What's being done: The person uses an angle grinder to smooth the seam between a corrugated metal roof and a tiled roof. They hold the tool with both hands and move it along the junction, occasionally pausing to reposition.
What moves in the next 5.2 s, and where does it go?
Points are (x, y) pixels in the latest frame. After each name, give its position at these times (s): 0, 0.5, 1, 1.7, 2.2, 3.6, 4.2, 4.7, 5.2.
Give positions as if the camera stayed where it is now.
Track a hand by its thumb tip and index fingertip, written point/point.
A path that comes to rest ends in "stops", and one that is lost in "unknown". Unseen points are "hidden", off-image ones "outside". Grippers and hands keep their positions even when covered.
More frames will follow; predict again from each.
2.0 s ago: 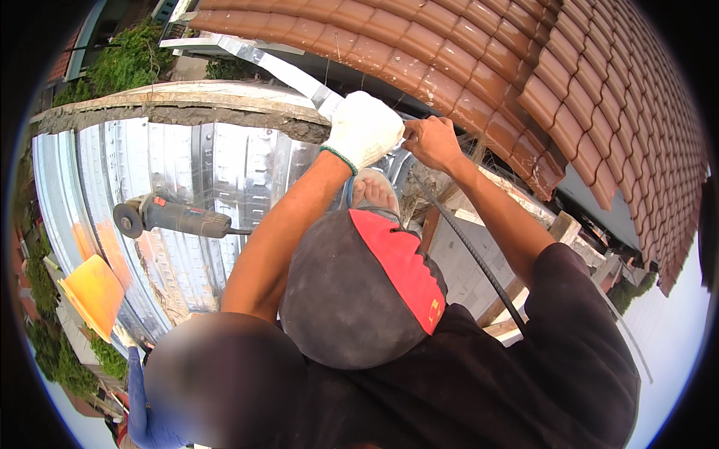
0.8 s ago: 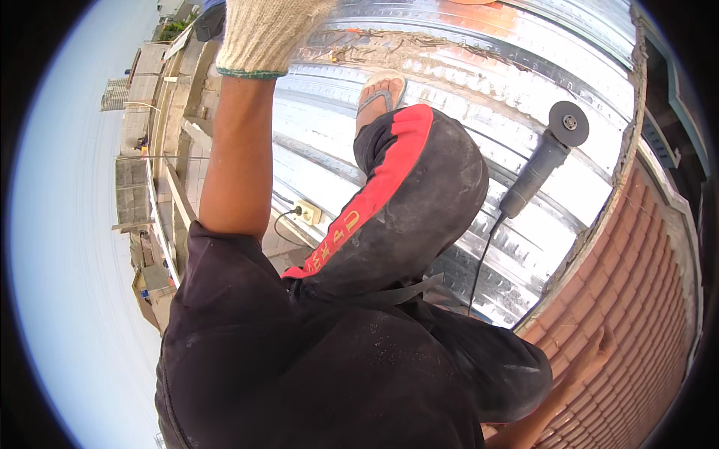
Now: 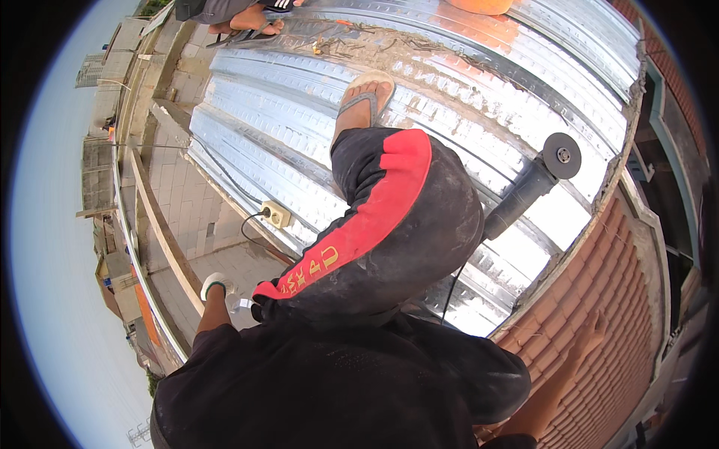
left hand: (231, 284)/(226, 279) (344, 120)/(337, 100) (461, 155)/(474, 115) (450, 159)/(461, 119) (391, 252)/(402, 189) (262, 266)/(242, 185) (515, 234)/(463, 200) (466, 167)/(444, 150) (487, 163)/(454, 138)
right hand: (599, 310)/(601, 308) (525, 287)/(550, 277) (488, 297)/(520, 282) outside outside (365, 412)/(357, 408) outside/(361, 444) outside (641, 255)/(644, 244)

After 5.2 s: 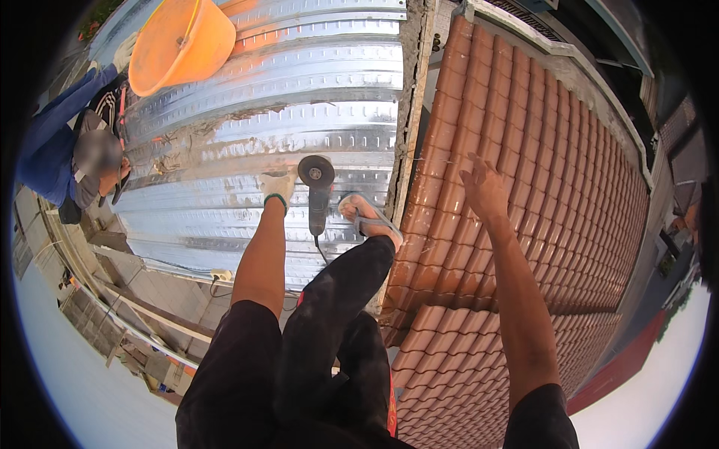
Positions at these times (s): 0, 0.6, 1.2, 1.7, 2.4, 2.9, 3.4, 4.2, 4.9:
left hand: (296, 174)/(268, 170) (299, 171)/(262, 188) (302, 172)/(262, 189) (305, 174)/(264, 191) (306, 173)/(265, 190) (305, 176)/(264, 193) (307, 178)/(267, 194) stops
right hand: (461, 174)/(469, 154) (372, 81)/(362, 37) (376, 85)/(367, 39) (378, 85)/(369, 38) (391, 77)/(381, 34) (377, 87)/(369, 39) (378, 88)/(373, 44) (342, 21)/(344, 18) (341, 20)/(344, 15)

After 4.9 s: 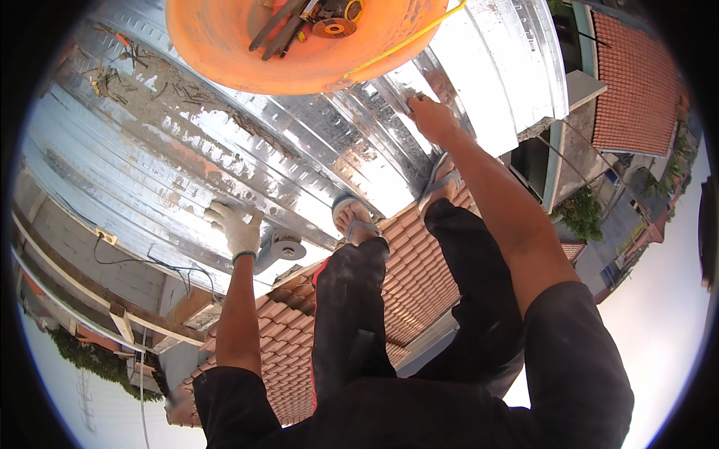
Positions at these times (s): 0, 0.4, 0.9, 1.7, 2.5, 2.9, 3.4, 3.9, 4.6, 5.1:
grey corded angle grinder: (273, 251) (273, 251) (273, 251) hidden hidden (240, 236) (447, 198) (537, 159) (528, 168) (515, 179)
left hand: (259, 213)/(212, 201) (255, 216)/(229, 204) (249, 209)/(202, 197) (234, 206)/(196, 191) (255, 232)/(229, 227) (248, 252)/(225, 250) (360, 237)/(318, 206) (514, 185)/(500, 170) (504, 213)/(495, 175) (492, 211)/(483, 188)
right hand: (410, 113)/(415, 108) (404, 116)/(407, 111) (412, 110)/(412, 104) (465, 97)/(500, 90) (471, 98)/(503, 92) (468, 99)/(501, 91) (495, 110)/(508, 106) (518, 166)/(494, 146) (525, 161)/(513, 154) (519, 191)/(505, 172)

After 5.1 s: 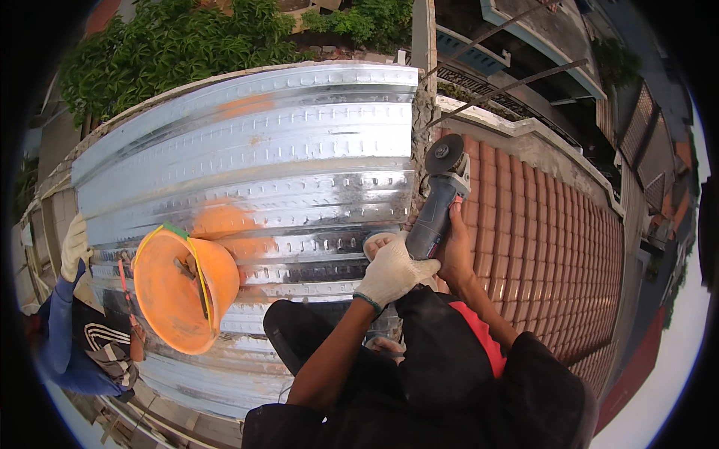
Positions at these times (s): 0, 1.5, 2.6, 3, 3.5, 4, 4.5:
grey corded angle grinder: (438, 200) (505, 202) (453, 132) (451, 136) stops
left hand: (434, 265)/(417, 247) (320, 194)/(278, 174) (323, 192)/(279, 172) stops
right hand: (457, 202)/(427, 204) (495, 208)/(499, 203) (444, 139)/(451, 129) (442, 142)/(449, 130) (442, 140)/(448, 134) (441, 139)/(448, 134) (438, 137)/(444, 129)

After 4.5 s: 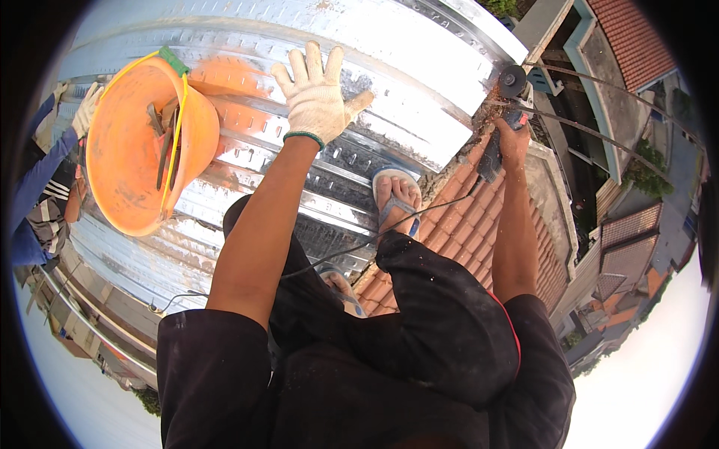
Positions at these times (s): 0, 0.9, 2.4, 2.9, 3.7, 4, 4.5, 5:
grey corded angle grinder: (506, 123) (507, 124) (518, 113) (509, 119) (523, 136) (503, 203) (566, 103) (555, 103)
left hand: (370, 93)/(336, 48) (371, 92)/(338, 47) (370, 92)/(336, 48) (371, 93)/(338, 48) (370, 93)/(336, 50) (366, 93)/(332, 50) (364, 76)/(339, 47) (367, 76)/(342, 47)
right hand: (497, 117)/(505, 115) (498, 117)/(506, 115) (508, 109)/(515, 105) (502, 113)/(511, 109) (512, 127)/(516, 127) (493, 202)/(494, 203) (556, 93)/(553, 102) (539, 93)/(546, 103)

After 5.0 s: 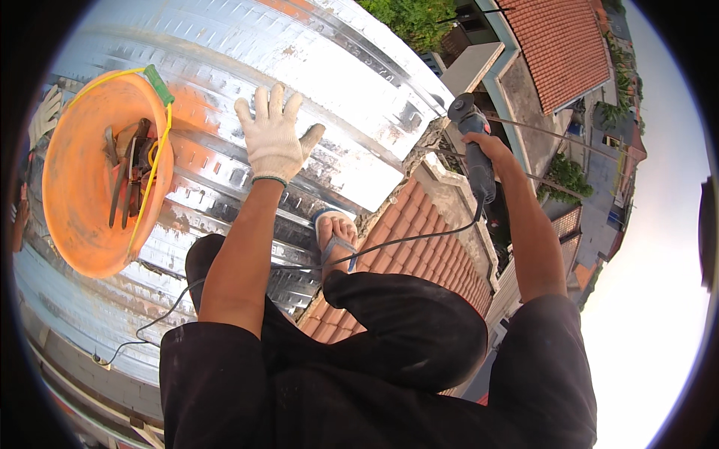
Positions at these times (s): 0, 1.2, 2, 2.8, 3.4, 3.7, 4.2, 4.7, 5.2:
grey corded angle grinder: (475, 144) (480, 139) (483, 137) (480, 136) (478, 130) (477, 130) (490, 124) (405, 120) (384, 120)
left hand: (318, 126)/(300, 96) (320, 124)/(299, 98) (321, 122)/(299, 97) (320, 123)/(299, 95) (321, 123)/(300, 96) (321, 123)/(300, 96) (320, 124)/(300, 95) (310, 126)/(290, 93) (299, 133)/(280, 93)
right hand: (462, 137)/(467, 144) (468, 133)/(473, 142) (470, 131)/(474, 139) (468, 129)/(472, 137) (466, 125)/(469, 132) (465, 125)/(469, 132) (479, 109)/(480, 118) (439, 117)/(395, 114) (408, 117)/(375, 116)

